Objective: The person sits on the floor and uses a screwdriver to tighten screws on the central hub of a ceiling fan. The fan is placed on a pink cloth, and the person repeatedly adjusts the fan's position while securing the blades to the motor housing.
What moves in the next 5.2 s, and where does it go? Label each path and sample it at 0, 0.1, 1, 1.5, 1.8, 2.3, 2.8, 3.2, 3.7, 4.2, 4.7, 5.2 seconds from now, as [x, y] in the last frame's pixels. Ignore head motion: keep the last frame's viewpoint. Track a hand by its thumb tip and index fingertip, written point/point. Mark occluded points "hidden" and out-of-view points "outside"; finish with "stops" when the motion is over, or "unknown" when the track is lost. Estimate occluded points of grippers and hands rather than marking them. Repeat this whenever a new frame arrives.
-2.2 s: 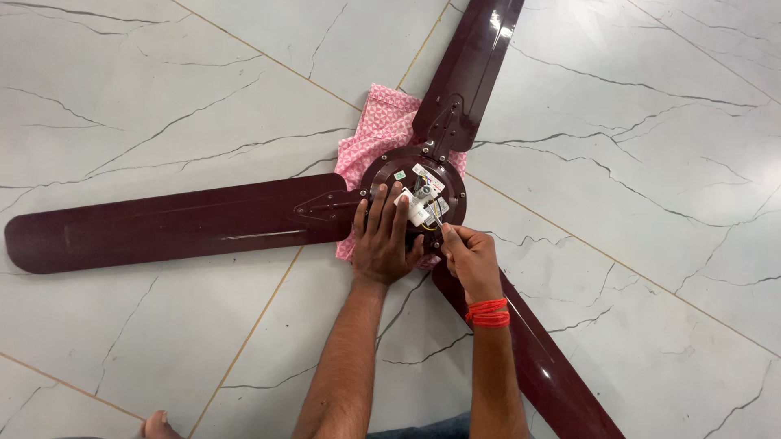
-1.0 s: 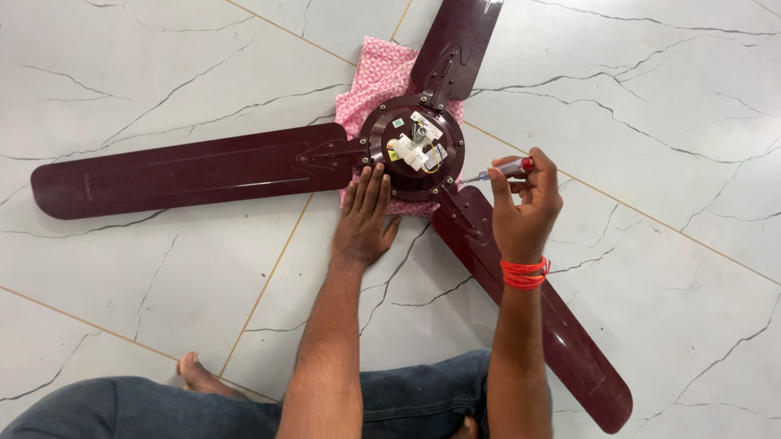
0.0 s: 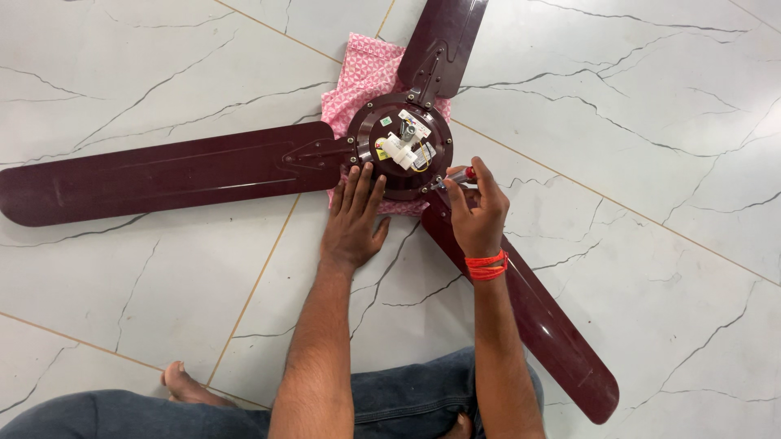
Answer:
screwdriver with clear handle and red cap: [458, 178] [450, 178] [440, 173] [445, 170] [450, 171] [443, 174] [439, 178] [436, 179] [436, 185] [437, 187] [438, 186] [431, 184]
right hand: [449, 179]/[469, 154] [444, 183]/[462, 153] [440, 181]/[440, 152] [432, 172]/[455, 152] [435, 171]/[461, 153] [437, 179]/[445, 155] [441, 189]/[454, 176] [464, 181]/[469, 184] [456, 196]/[465, 199] [441, 191]/[465, 193] [445, 191]/[469, 194] [457, 186]/[465, 188]

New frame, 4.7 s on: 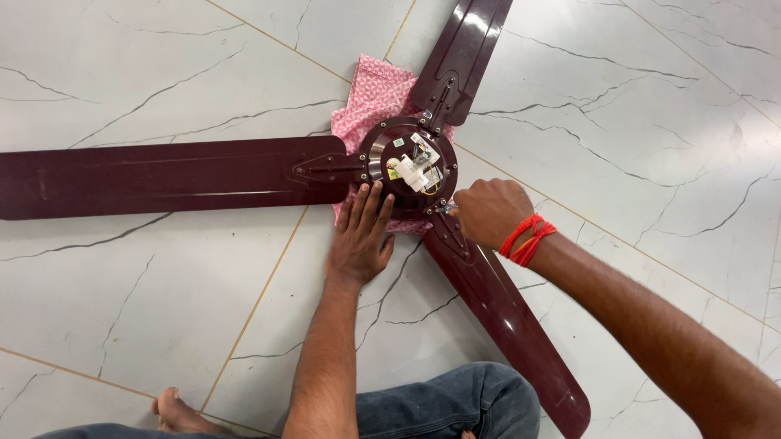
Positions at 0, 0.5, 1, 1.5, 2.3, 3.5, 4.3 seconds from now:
screwdriver with clear handle and red cap: [448, 209] [441, 207] [456, 189] [484, 204] [468, 200] [456, 203] hidden
right hand: [456, 214]/[477, 216] [465, 209]/[473, 211] [467, 196]/[467, 199] [482, 202]/[494, 201] [473, 204]/[485, 201] [461, 207]/[478, 206] [469, 200]/[474, 202]

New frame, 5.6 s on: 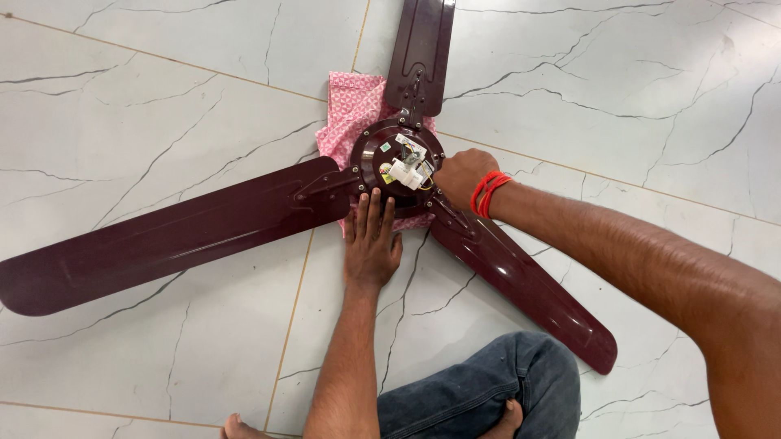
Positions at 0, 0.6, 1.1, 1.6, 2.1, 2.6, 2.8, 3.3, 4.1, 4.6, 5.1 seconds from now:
screwdriver with clear handle and red cap: hidden hidden hidden [449, 190] [453, 195] [460, 192] [462, 193] [450, 194] [447, 203] [451, 212] [414, 217]
left hand: [396, 235]/[389, 197] [397, 235]/[391, 197] [397, 235]/[388, 197] [396, 235]/[388, 197] [398, 234]/[388, 194] [400, 234]/[387, 194] [399, 235]/[387, 194] [402, 234]/[389, 196] [406, 234]/[401, 195] [402, 233]/[403, 196] [363, 267]/[359, 224]
right hand: [456, 188]/[459, 186] [448, 185]/[450, 179] [457, 193]/[461, 187] [449, 191]/[473, 200] [451, 197]/[460, 211] [468, 191]/[471, 190] [468, 199]/[469, 190] [458, 202]/[458, 196] [442, 233]/[449, 200] [448, 222]/[453, 206] [414, 221]/[425, 200]

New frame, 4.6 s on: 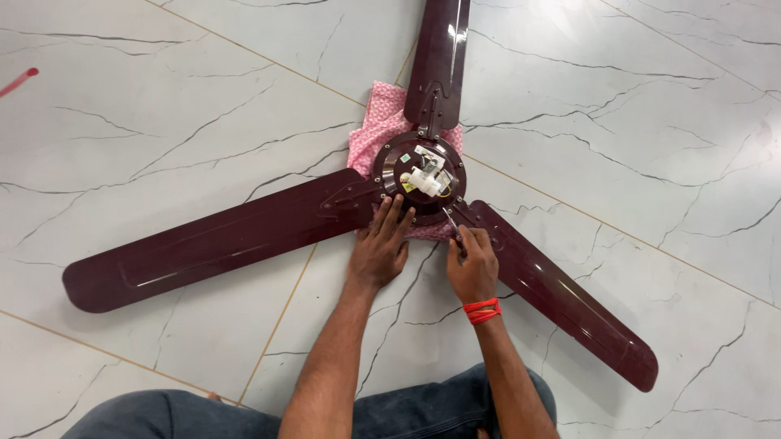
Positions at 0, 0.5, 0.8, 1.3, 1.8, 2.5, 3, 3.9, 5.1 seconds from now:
screwdriver with clear handle and red cap: [455, 232] [417, 229] [393, 189] [362, 185] [359, 189] [361, 181] stops
maroon three-blade ceiling fan: [420, 177] [398, 180] [398, 180] [390, 177] stops
left hand: [404, 244]/[412, 209] [360, 268]/[364, 226] [326, 240]/[320, 179] [327, 253]/[334, 190] [314, 242]/[334, 191] [308, 240]/[331, 192] [308, 242]/[331, 198] stops
right hand: [451, 241]/[458, 226] [416, 233]/[430, 215] [393, 195]/[410, 170] [364, 188]/[370, 162] [357, 195]/[358, 171] [354, 184]/[371, 161] [362, 185]/[366, 147] [352, 191]/[357, 163] [352, 183]/[365, 168]

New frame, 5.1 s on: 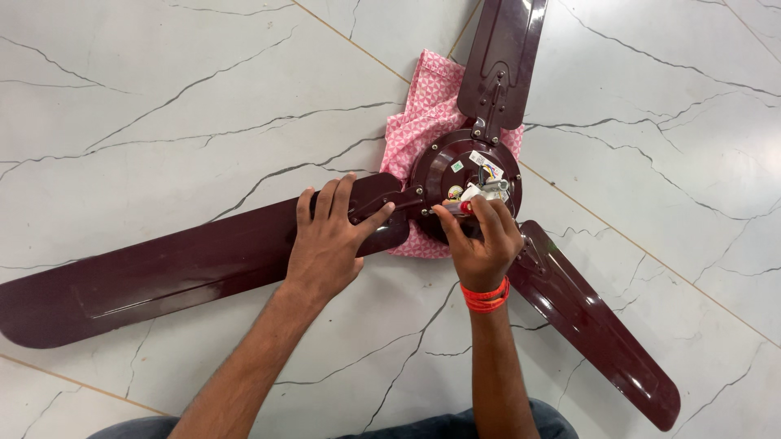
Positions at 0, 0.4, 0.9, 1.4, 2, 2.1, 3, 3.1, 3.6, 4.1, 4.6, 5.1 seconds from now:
screwdriver with clear handle and red cap: [453, 209] [449, 205] [459, 207] [453, 207] [454, 205] [453, 205] [465, 196] [458, 196] [455, 197] [449, 200] [441, 211] [434, 223]
left hand: [347, 248]/[389, 208] [350, 251]/[389, 207] [353, 253]/[390, 209] [357, 259]/[388, 209] [359, 259]/[388, 208] [358, 258]/[388, 208] [352, 253]/[390, 208] [352, 254]/[390, 207] [351, 254]/[388, 206] [378, 260]/[388, 197] [402, 246]/[445, 201] [435, 232]/[439, 204]
right hand: [438, 205]/[466, 193] [446, 210]/[459, 185] [441, 203]/[472, 188] [442, 212]/[458, 195] [442, 208]/[469, 182] [449, 211]/[466, 182] [460, 199]/[487, 179] [457, 199]/[482, 182] [451, 200]/[474, 184] [440, 201]/[475, 180] [428, 214]/[439, 192] [410, 245]/[414, 237]

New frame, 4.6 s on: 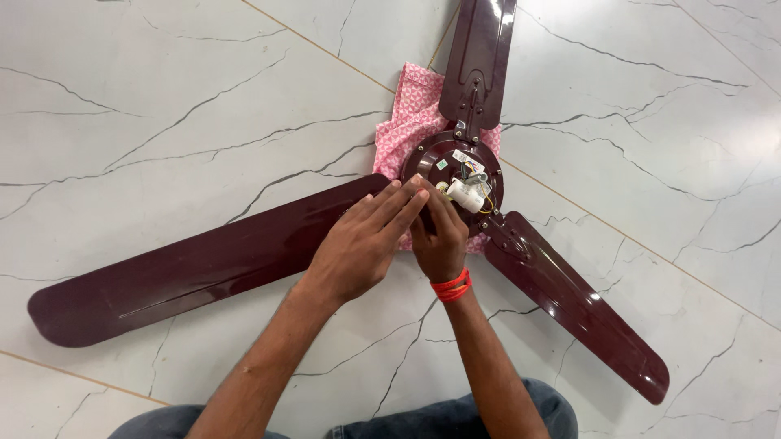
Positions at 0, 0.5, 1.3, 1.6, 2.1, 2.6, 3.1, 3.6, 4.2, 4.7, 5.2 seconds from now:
screwdriver with clear handle and red cap: [422, 201] [415, 211] [421, 185] [422, 186] [424, 169] hidden hidden hidden hidden hidden [430, 177]
left hand: [389, 233]/[421, 189] [417, 218]/[417, 193] [428, 190]/[420, 183] [428, 192]/[435, 173] [428, 160]/[437, 145] [464, 182]/[467, 169] [452, 181]/[468, 169] [419, 134]/[413, 166] [454, 149]/[433, 181] [450, 145]/[431, 169] [442, 170]/[452, 159]
right hand: [413, 207]/[420, 185] [405, 241]/[409, 235] [371, 234]/[403, 225] [371, 233]/[403, 214] [367, 236]/[401, 224] [373, 236]/[401, 211] [369, 238]/[399, 227] [371, 239]/[399, 229] [375, 231]/[402, 205] [366, 234]/[396, 222] [366, 231]/[396, 219]

